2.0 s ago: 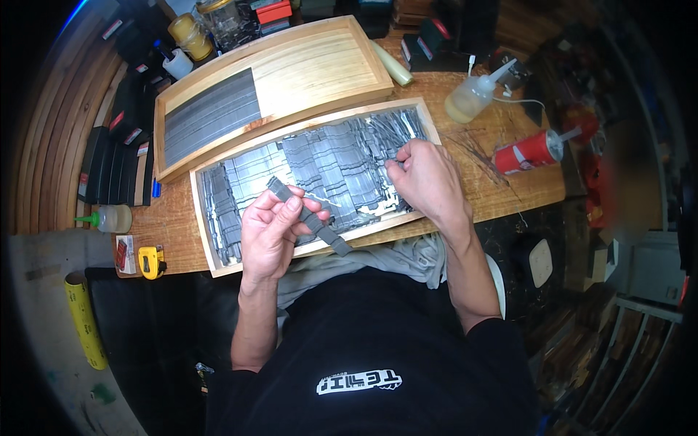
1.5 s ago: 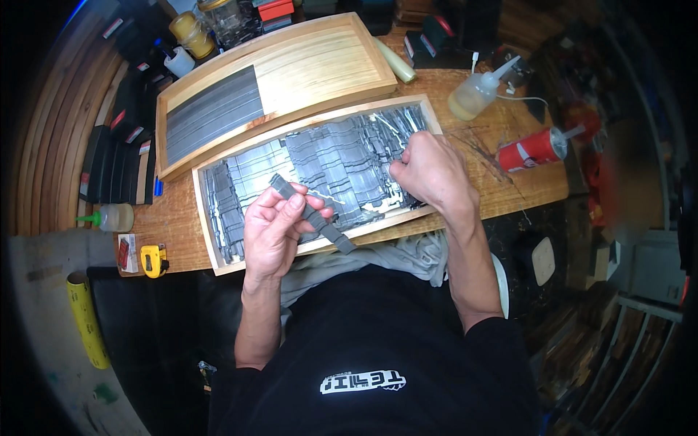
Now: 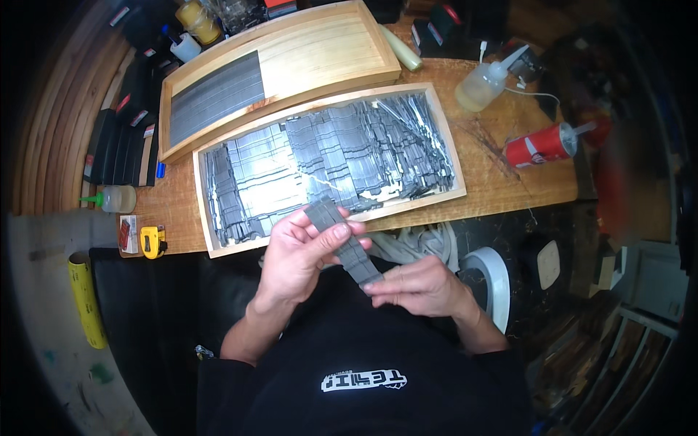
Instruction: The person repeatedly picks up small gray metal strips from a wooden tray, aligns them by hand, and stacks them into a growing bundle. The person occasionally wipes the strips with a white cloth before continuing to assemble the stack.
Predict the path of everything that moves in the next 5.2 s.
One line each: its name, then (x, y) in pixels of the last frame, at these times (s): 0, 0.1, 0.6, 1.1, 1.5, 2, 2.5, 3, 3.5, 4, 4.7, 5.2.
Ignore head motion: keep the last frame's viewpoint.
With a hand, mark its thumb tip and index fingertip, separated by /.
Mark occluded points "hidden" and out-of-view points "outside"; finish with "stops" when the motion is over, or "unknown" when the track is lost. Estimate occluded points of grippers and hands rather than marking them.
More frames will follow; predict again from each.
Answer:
stack of gray metal strips: (346, 244) (367, 265) (380, 266) (382, 268) (381, 277) (383, 286) (380, 281) (379, 269) (375, 287) (369, 266) (398, 289) (394, 275)
white cloth: (398, 246) (398, 246) (398, 246) (398, 246) (398, 246) (398, 246) (398, 246) (398, 246) (398, 246) (398, 246) (377, 252) (382, 249)
left hand: (339, 226)/(344, 207) (367, 252)/(373, 237) (385, 252)/(390, 250) (388, 257)/(392, 250) (388, 267)/(392, 260) (391, 274)/(396, 273) (387, 266)/(391, 261) (384, 255)/(388, 252) (313, 264)/(388, 279) (377, 274)/(382, 270) (404, 279)/(407, 278) (403, 279)/(405, 279)
right hand: (377, 306)/(364, 288) (382, 323)/(372, 311) (377, 313)/(372, 304) (378, 313)/(373, 305) (486, 251)/(446, 245) (494, 239)/(440, 236) (449, 257)/(425, 250) (385, 322)/(384, 312) (387, 305)/(381, 300) (392, 305)/(388, 303) (405, 262)/(404, 243) (449, 218)/(438, 223)

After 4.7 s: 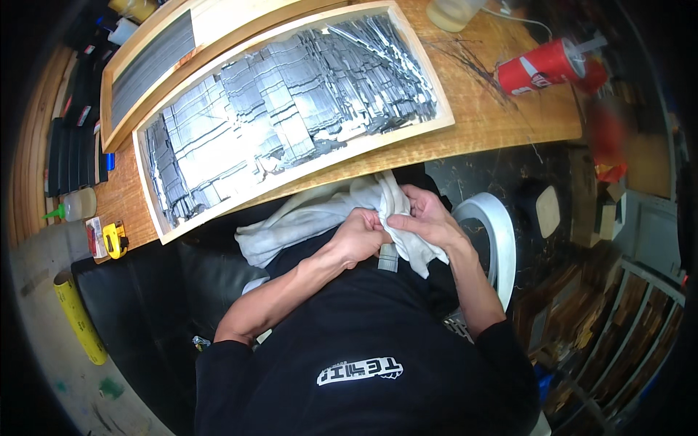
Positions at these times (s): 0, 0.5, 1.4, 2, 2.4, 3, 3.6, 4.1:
stack of gray metal strips: (387, 249) (379, 233) (362, 197) (343, 205) (366, 227) (359, 227) (344, 182) (345, 233)
white cloth: (351, 207) (359, 203) (354, 215) (356, 214) (322, 213) stops
left hand: (392, 236)/(396, 235) (390, 237)/(393, 236) (374, 206)/(376, 200) (350, 200)/(353, 198) (373, 228)/(379, 223) (362, 212)/(366, 205) (353, 182)/(363, 161) (350, 212)/(359, 206)
right hand: (390, 216)/(387, 194) (437, 161)/(425, 167) (401, 213)/(387, 202) (414, 221)/(409, 195) (384, 294)/(378, 278) (370, 283)/(367, 273) (346, 192)/(335, 168) (342, 197)/(334, 202)

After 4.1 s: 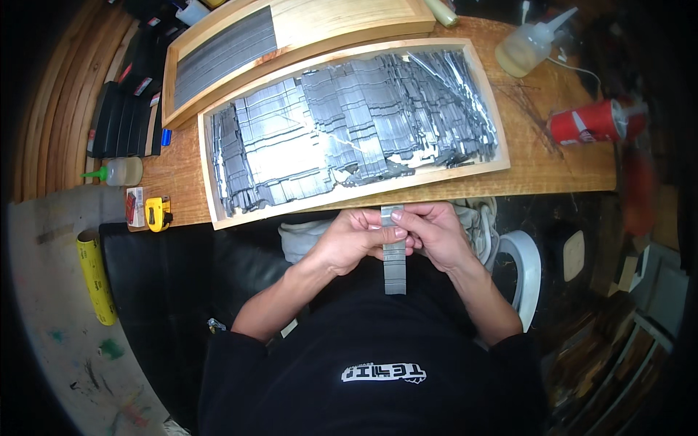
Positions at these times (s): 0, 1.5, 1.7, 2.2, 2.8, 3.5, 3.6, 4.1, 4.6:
stack of gray metal strips: (394, 250) (370, 253) (368, 253) (370, 252) (373, 247) (404, 217) (404, 216) (389, 238) (378, 247)
left hand: (402, 232)/(410, 228) (375, 258)/(379, 243) (376, 257)/(379, 244) (377, 256)/(380, 243) (377, 252)/(381, 239) (419, 216)/(428, 197) (416, 215)/(427, 194) (394, 246)/(401, 230) (388, 252)/(391, 238)
right hand: (397, 216)/(388, 219) (373, 254)/(374, 245) (374, 254)/(376, 245) (377, 251)/(380, 244) (389, 240)/(394, 235) (423, 217)/(434, 209) (419, 212)/(429, 201) (388, 248)/(384, 231) (380, 251)/(379, 239)

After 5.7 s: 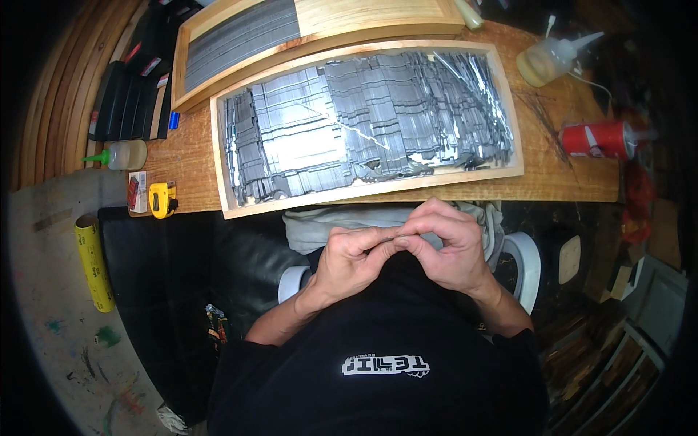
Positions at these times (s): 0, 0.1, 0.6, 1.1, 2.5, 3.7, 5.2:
stack of gray metal strips: (395, 240) (393, 239) (409, 237) (417, 222) (387, 245) (386, 250) (395, 246)
left hand: (403, 244)/(404, 231) (401, 244)/(403, 231) (403, 242)/(408, 226) (433, 221)/(446, 202) (392, 250)/(394, 240) (392, 252)/(398, 243) (405, 250)/(407, 238)
right hand: (399, 240)/(401, 231) (398, 241)/(398, 231) (427, 229)/(429, 221) (517, 189)/(517, 182) (386, 248)/(384, 237) (390, 254)/(391, 244) (398, 249)/(401, 241)

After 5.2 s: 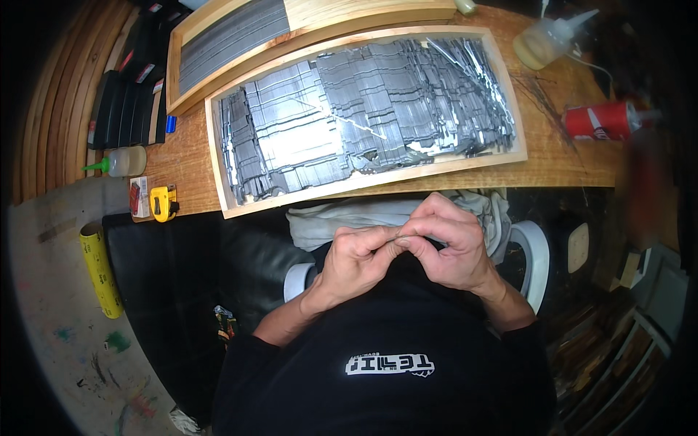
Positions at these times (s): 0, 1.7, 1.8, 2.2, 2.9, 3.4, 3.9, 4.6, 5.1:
stack of gray metal strips: (398, 239) (404, 240) (404, 239) (386, 239) (391, 236) (395, 240) (386, 240) (384, 244) (378, 249)
left hand: (409, 242)/(411, 230) (415, 221)/(422, 223) (414, 219)/(421, 222) (393, 240)/(397, 230) (400, 241)/(405, 232) (404, 222)/(412, 220) (392, 245)/(394, 240) (391, 246)/(393, 234) (390, 243)/(394, 231)
right hand: (402, 241)/(404, 233) (407, 202)/(397, 207) (405, 200)/(395, 204) (385, 242)/(382, 230) (388, 240)/(390, 231) (397, 205)/(388, 203) (384, 245)/(385, 233) (381, 250)/(381, 235) (385, 253)/(377, 241)

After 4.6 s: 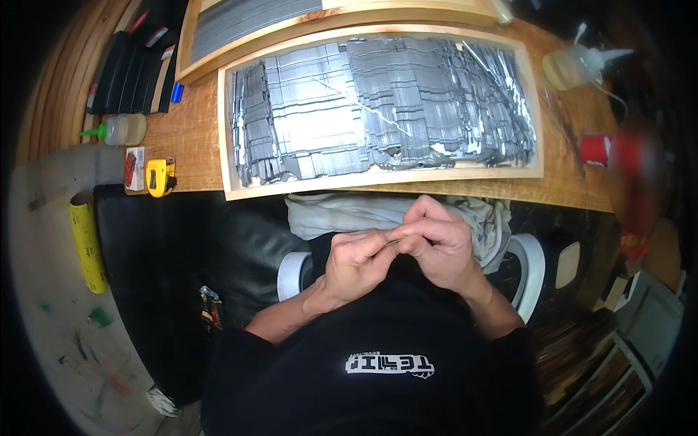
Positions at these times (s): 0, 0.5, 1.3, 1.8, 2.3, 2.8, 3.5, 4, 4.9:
stack of gray metal strips: (392, 243) (385, 247) (388, 245) (399, 226) (456, 262) (445, 242) (433, 239) (436, 237) (460, 215)
left hand: (396, 245)/(400, 233) (396, 242)/(403, 230) (401, 244)/(402, 231) (411, 226)/(414, 221) (453, 249)/(456, 205) (457, 205)/(462, 214) (447, 226)/(449, 225) (443, 248)/(446, 246) (458, 207)/(476, 202)
right hand: (390, 249)/(391, 234) (392, 252)/(386, 239) (394, 252)/(392, 239) (413, 260)/(427, 246) (448, 258)/(467, 269) (433, 272)/(451, 275) (426, 271)/(445, 263) (442, 227)/(437, 229) (465, 220)/(471, 201)

